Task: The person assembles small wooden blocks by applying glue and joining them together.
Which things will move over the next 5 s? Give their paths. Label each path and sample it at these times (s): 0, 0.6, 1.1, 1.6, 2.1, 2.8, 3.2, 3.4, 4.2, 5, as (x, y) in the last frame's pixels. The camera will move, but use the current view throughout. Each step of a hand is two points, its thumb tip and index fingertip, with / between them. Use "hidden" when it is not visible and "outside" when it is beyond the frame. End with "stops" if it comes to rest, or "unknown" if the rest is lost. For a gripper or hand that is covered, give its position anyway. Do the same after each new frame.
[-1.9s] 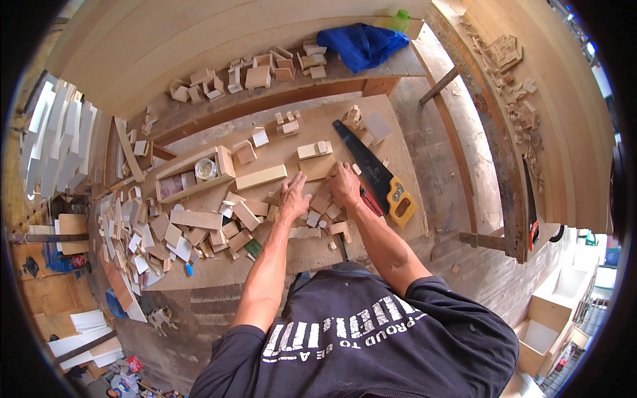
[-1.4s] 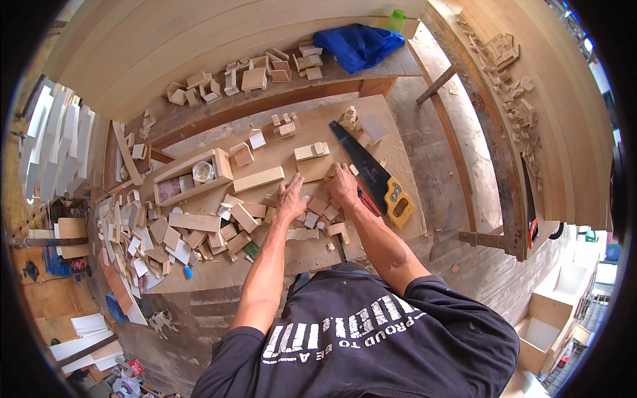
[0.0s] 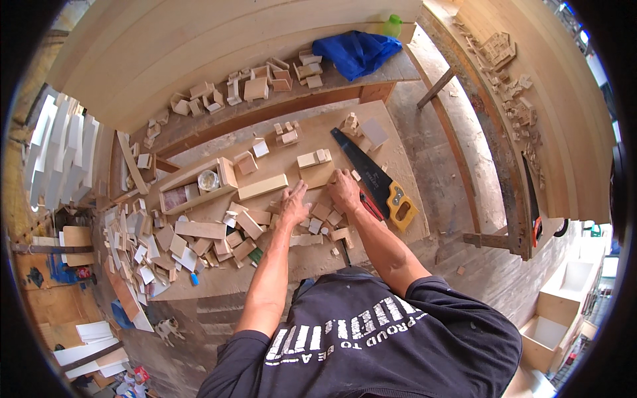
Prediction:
rectangular pale wooden block: (308, 159) (308, 159) (308, 159) (308, 159) (308, 159) (308, 159) (308, 159) hidden hidden (319, 220)
small glued wooden block assembly: (322, 155) (322, 155) (322, 155) (322, 155) (322, 155) (322, 155) (322, 155) (322, 155) (324, 156) (333, 210)
left hand: (309, 207)/(304, 185) (308, 206)/(304, 185) (308, 205)/(305, 184) (309, 206)/(304, 185) (308, 207)/(304, 185) (308, 209)/(304, 190) (307, 175)/(306, 162) (314, 168)/(317, 153) (319, 164)/(321, 150) (324, 218)/(320, 203)
right hand: (330, 185)/(337, 175) (330, 185)/(336, 174) (328, 186)/(335, 174) (329, 186)/(335, 175) (329, 185)/(334, 175) (333, 190)/(335, 183) (346, 194)/(350, 183) (384, 227)/(389, 215) (389, 299)/(397, 291) (336, 217)/(341, 201)

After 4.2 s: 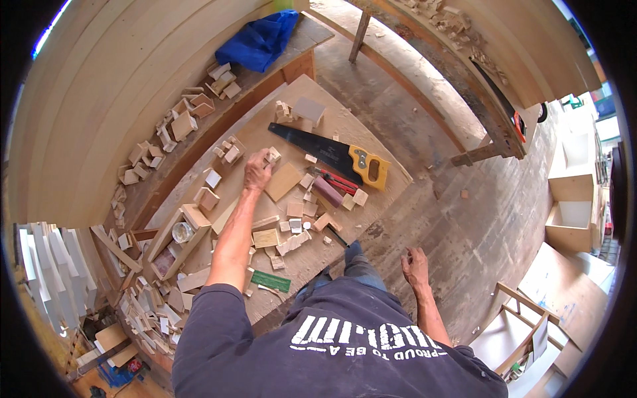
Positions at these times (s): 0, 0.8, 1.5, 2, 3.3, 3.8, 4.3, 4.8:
rectangular pale wooden block: hidden (288, 222) (285, 265) (281, 262) (262, 248) (262, 244) (260, 238) (253, 240)
small glued wooden block assembly: (273, 155) (294, 208) (290, 246) (292, 247) (278, 240) (281, 233) (278, 229) (271, 230)
left hand: (273, 164)/(268, 151) (291, 219)/(281, 206) (281, 248)/(286, 236) (277, 252)/(285, 243) (275, 247)/(265, 236) (276, 244)/(265, 233) (263, 241)/(259, 227) (258, 243)/(253, 229)
right hand: (403, 259)/(407, 248) (300, 213)/(301, 194) (296, 245)/(293, 236) (302, 248)/(299, 239) (292, 247)/(287, 228) (291, 235)/(288, 222) (289, 229)/(285, 218) (281, 232)/(278, 219)

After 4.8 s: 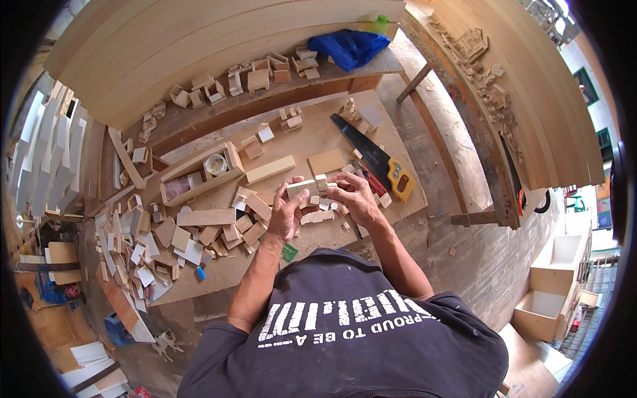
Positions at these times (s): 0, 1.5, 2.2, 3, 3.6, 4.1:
right hand: (331, 190)/(328, 181) (331, 191)/(327, 182) (335, 192)/(331, 185) (346, 185)/(338, 179) stops

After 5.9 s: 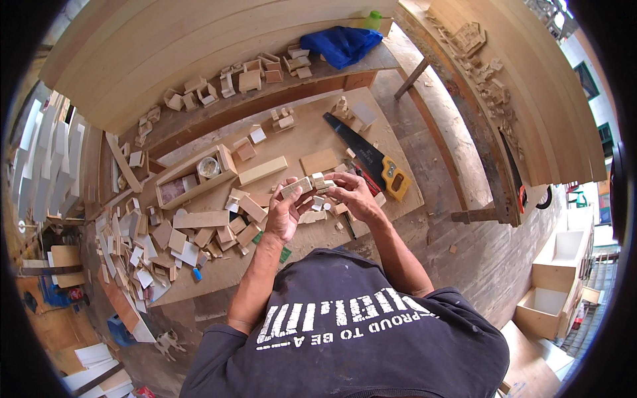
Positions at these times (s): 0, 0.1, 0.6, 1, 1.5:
small glued wooden block assembly: (320, 181) (321, 181) (327, 180) (323, 180) (337, 179)
right hand: (331, 188)/(325, 179) (330, 188)/(326, 179) (336, 185)/(330, 177) (333, 185)/(328, 176) (344, 183)/(339, 175)

